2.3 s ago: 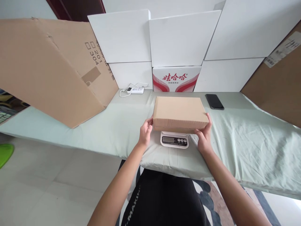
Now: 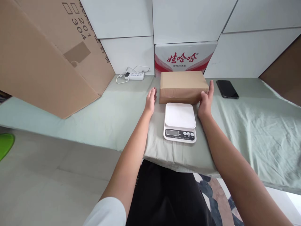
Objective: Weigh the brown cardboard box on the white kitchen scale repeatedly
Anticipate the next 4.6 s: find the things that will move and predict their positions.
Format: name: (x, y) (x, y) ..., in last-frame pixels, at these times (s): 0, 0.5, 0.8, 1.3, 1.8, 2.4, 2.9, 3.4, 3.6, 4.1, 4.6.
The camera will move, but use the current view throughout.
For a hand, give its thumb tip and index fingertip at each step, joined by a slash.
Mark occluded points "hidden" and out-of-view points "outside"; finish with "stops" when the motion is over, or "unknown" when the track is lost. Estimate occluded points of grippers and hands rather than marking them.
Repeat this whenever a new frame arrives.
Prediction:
small brown cardboard box: (183, 87) (185, 83) (192, 88) (192, 104) (192, 103) (194, 95) (183, 84) (183, 88) stops
left hand: (152, 87)/(156, 87) (160, 90)/(162, 86) (159, 107)/(159, 93) (157, 116)/(160, 105) (155, 116)/(159, 105) (150, 110)/(158, 97) (157, 89)/(159, 90) (144, 86)/(150, 85) (152, 88)/(159, 89) (157, 91)/(163, 91) (156, 90)/(163, 92)
right hand: (202, 92)/(209, 78) (200, 92)/(211, 76) (211, 107)/(229, 83) (212, 119)/(226, 101) (212, 118)/(225, 100) (217, 114)/(235, 91) (200, 95)/(207, 81) (204, 95)/(210, 82) (200, 95)/(206, 83) (198, 94)/(205, 82) (197, 95)/(205, 82)

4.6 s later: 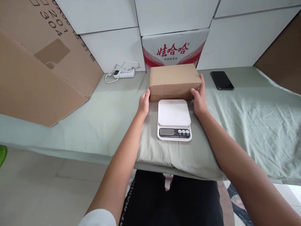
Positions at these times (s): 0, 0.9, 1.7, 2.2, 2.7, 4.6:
small brown cardboard box: (174, 82) (180, 72) (181, 99) (181, 99) (182, 69) (179, 80)
left hand: (146, 88)/(154, 89) (144, 97)/(150, 90) (151, 119)/(151, 105) (151, 121)/(151, 105) (153, 84)/(156, 80) (156, 88)/(159, 83)
right hand: (190, 89)/(198, 74) (204, 95)/(218, 66) (211, 114)/(216, 91) (213, 112)/(216, 92) (204, 83)/(215, 59) unknown

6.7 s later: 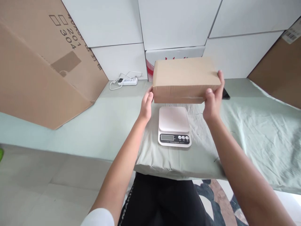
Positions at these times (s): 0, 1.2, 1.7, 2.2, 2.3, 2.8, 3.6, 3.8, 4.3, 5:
small brown cardboard box: (185, 80) (179, 92) (179, 92) (179, 92) (179, 92) (186, 85) (185, 107) (185, 106) (191, 86) (178, 90)
left hand: (151, 92)/(158, 86) (144, 93)/(145, 90) (148, 95)/(149, 92) (155, 97)/(158, 95) (155, 97)/(158, 95) (157, 104)/(159, 93) (151, 122)/(152, 107) (154, 123)/(156, 108) (152, 110)/(157, 96) (154, 95)/(158, 91)

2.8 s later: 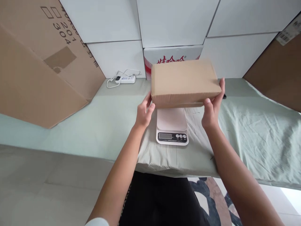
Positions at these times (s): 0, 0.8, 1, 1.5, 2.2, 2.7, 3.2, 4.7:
small brown cardboard box: (184, 83) (183, 105) (182, 105) (189, 85) (176, 88) stops
left hand: (155, 103)/(157, 92) (149, 120)/(150, 105) (152, 122)/(154, 107) (150, 108)/(155, 95) (152, 93)/(156, 90) (152, 93)/(156, 92) stops
right hand: (204, 103)/(218, 79) (208, 120)/(216, 100) (208, 119)/(215, 100) unknown

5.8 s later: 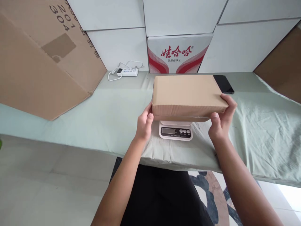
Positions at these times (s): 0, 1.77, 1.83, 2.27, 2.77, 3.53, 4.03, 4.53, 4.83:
small brown cardboard box: (187, 98) (180, 83) (180, 83) (181, 83) (180, 82) (190, 101) (189, 98) (184, 78) (181, 83)
left hand: (151, 112)/(157, 101) (154, 86)/(157, 86) (154, 86)/(157, 86) (152, 84)/(155, 84) (155, 86)/(157, 83) (151, 113)/(158, 101) (150, 113)/(157, 99) (156, 84)/(159, 81) (157, 86)/(159, 85)
right hand: (210, 116)/(220, 95) (199, 87)/(203, 75) (198, 87)/(204, 75) (206, 86)/(208, 72) (201, 87)/(203, 73) (211, 121)/(229, 97) (213, 118)/(229, 94) (199, 88)/(208, 72) (197, 91)/(205, 77)

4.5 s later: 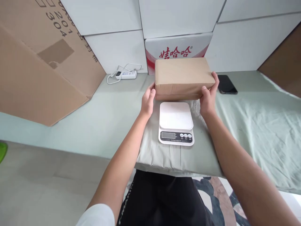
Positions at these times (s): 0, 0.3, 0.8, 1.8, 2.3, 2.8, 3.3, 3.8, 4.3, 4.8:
small brown cardboard box: (183, 78) (181, 83) stops
left hand: (153, 86)/(158, 82) (154, 88)/(158, 86) (154, 87)/(158, 86) (148, 87)/(151, 86) (149, 88)/(152, 87) stops
right hand: (200, 89)/(208, 72) (197, 92)/(205, 77) (198, 91)/(204, 76) (201, 90)/(207, 78) (200, 91)/(205, 78) (200, 91)/(203, 78) (201, 89)/(202, 79) (200, 90)/(203, 79) (201, 90)/(203, 79) (202, 89)/(200, 78)

